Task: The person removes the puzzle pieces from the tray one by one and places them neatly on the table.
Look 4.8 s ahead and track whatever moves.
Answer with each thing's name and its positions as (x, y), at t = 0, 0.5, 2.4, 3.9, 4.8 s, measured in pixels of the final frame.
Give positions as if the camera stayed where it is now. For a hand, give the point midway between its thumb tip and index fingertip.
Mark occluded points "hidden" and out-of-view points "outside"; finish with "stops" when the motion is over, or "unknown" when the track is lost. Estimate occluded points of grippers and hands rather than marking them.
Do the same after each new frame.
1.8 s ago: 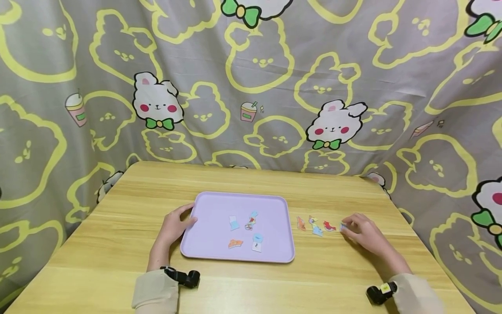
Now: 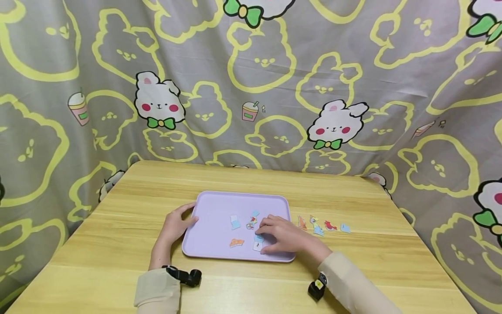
blue and white puzzle piece with dark mark: (258, 242) (258, 239) (292, 239) (305, 243) (306, 243)
right hand: (258, 246) (258, 242) (294, 241) (305, 244) (280, 222)

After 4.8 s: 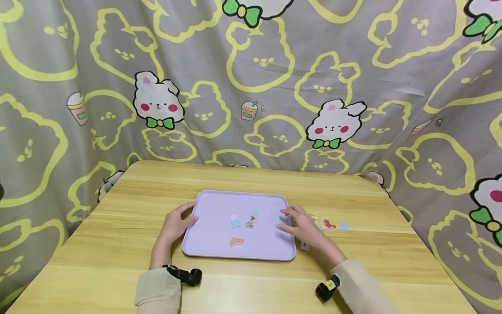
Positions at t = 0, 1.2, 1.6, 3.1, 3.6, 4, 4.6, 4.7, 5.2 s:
long multicolored puzzle piece with blue end: (253, 219) (253, 220) (253, 217) (294, 234) (315, 240) (321, 245) stops
right hand: (279, 221) (253, 222) (252, 219) (294, 233) (315, 241) (322, 245) (321, 250) (321, 250) (313, 243)

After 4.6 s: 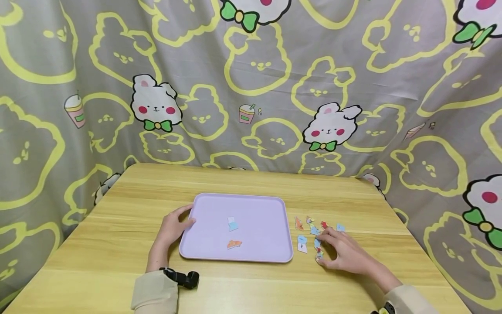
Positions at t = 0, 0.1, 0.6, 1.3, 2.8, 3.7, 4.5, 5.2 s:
orange puzzle piece: (235, 244) (235, 244) (235, 244) (235, 244) (234, 239) (254, 229) (296, 231) (323, 234)
right hand: (318, 252) (318, 251) (311, 244) (258, 239) (232, 240) (250, 232) (292, 234) (321, 239)

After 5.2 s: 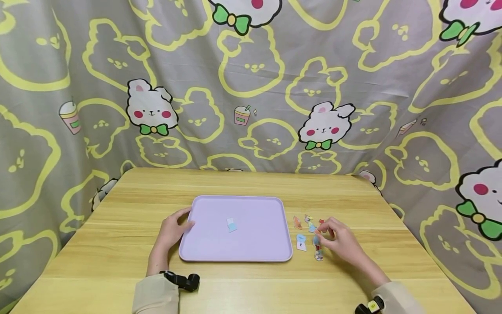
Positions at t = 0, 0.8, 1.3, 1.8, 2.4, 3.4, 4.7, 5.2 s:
orange puzzle piece: (321, 232) (330, 236) (331, 241) hidden hidden (333, 242) stops
half white, half light blue puzzle piece: (231, 225) (231, 225) (231, 225) (231, 225) (231, 225) (230, 225) (239, 218) (261, 217)
right hand: (319, 236) (329, 240) (329, 243) (315, 233) (276, 225) (229, 230) (236, 221) (258, 219)

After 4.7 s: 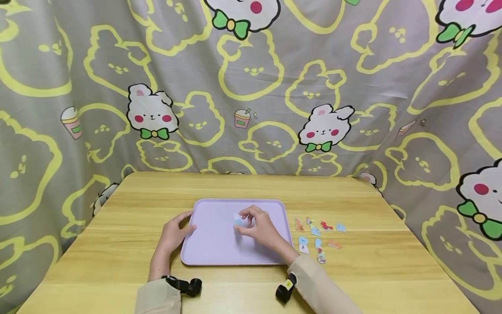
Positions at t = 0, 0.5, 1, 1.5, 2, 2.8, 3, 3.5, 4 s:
half white, half light blue puzzle piece: (240, 221) (262, 220) (282, 220) (302, 225) (323, 229) (348, 234) (347, 236) (348, 240) hidden
right hand: (237, 223) (259, 222) (280, 223) (300, 226) (323, 232) (348, 238) (349, 239) (349, 244) unknown

